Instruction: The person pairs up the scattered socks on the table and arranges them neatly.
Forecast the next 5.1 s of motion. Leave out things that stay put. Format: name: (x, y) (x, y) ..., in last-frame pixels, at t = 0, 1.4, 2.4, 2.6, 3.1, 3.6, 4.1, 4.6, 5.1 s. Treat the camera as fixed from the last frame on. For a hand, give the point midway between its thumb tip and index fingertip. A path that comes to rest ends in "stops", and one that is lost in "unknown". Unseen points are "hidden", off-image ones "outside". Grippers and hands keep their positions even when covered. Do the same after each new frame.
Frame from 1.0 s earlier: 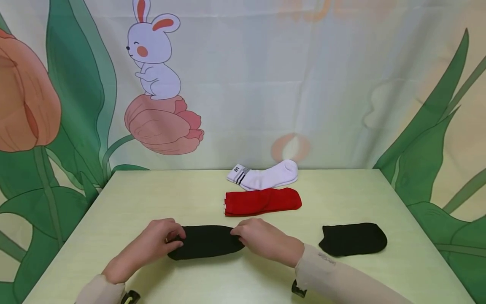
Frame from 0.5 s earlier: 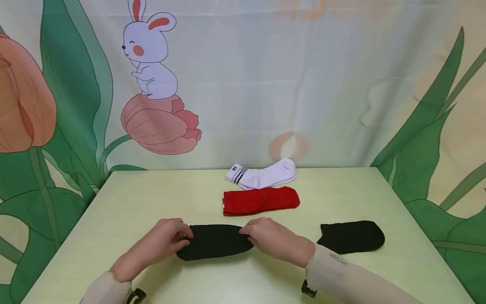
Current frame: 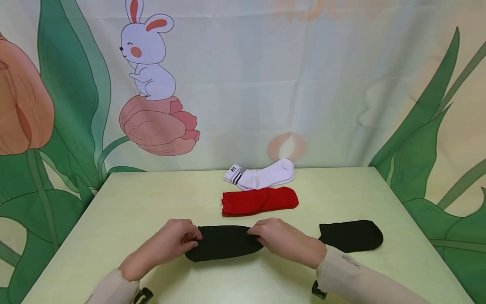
black ankle sock: (224, 242) (250, 241) (260, 243) (260, 243) (261, 243) (261, 243) (261, 243) (260, 245) (260, 240)
left hand: (199, 233) (222, 234) (233, 234) stops
right hand: (247, 228) (271, 228) (279, 229) stops

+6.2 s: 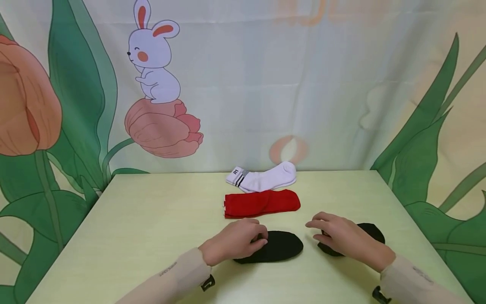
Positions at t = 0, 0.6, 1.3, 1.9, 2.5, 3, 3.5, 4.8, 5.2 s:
black ankle sock: (368, 231) (368, 231) (368, 231) (368, 231) (368, 231) (357, 239) stops
left hand: (258, 232) (275, 229) (298, 226) (310, 227) (314, 229) (315, 233) stops
right hand: (298, 224) (311, 221) (328, 220) (340, 219) (351, 221) (354, 222) stops

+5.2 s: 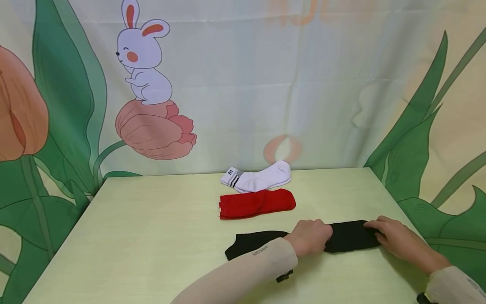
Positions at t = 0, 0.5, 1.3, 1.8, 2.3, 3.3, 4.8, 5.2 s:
black ankle sock: (352, 236) (351, 235) (349, 235) (344, 232) (335, 230) (307, 229) (266, 237) (262, 242)
left hand: (309, 233) (308, 232) (303, 233) (298, 232) (296, 229) (270, 228) (235, 235) (231, 238)
right hand: (350, 221) (351, 221) (352, 217) (348, 215) (341, 213) (317, 213) (283, 222) (279, 226)

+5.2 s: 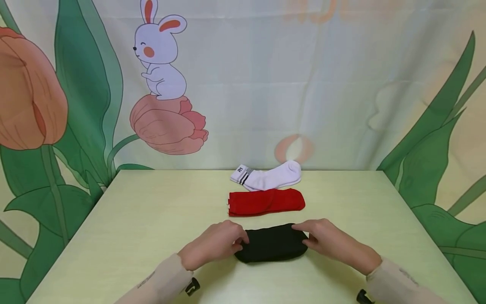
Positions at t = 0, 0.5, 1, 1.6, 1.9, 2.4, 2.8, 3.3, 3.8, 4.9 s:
black ankle sock: (272, 241) (270, 244) (270, 244) (270, 245) (271, 245) (270, 245) (270, 243) (268, 234) (268, 228) (267, 224)
left hand: (239, 236) (237, 237) (237, 238) (242, 235) (244, 238) (242, 241) (240, 240) (238, 233) (238, 228) (238, 225)
right hand: (287, 226) (285, 229) (285, 230) (282, 231) (284, 234) (286, 236) (286, 236) (283, 227) (281, 221) (280, 217)

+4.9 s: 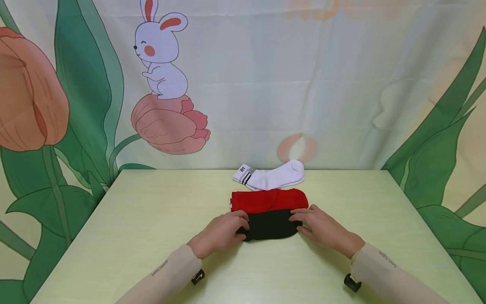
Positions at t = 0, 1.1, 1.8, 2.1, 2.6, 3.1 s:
left hand: (241, 225) (239, 223) (219, 202) (213, 197) (202, 189) unknown

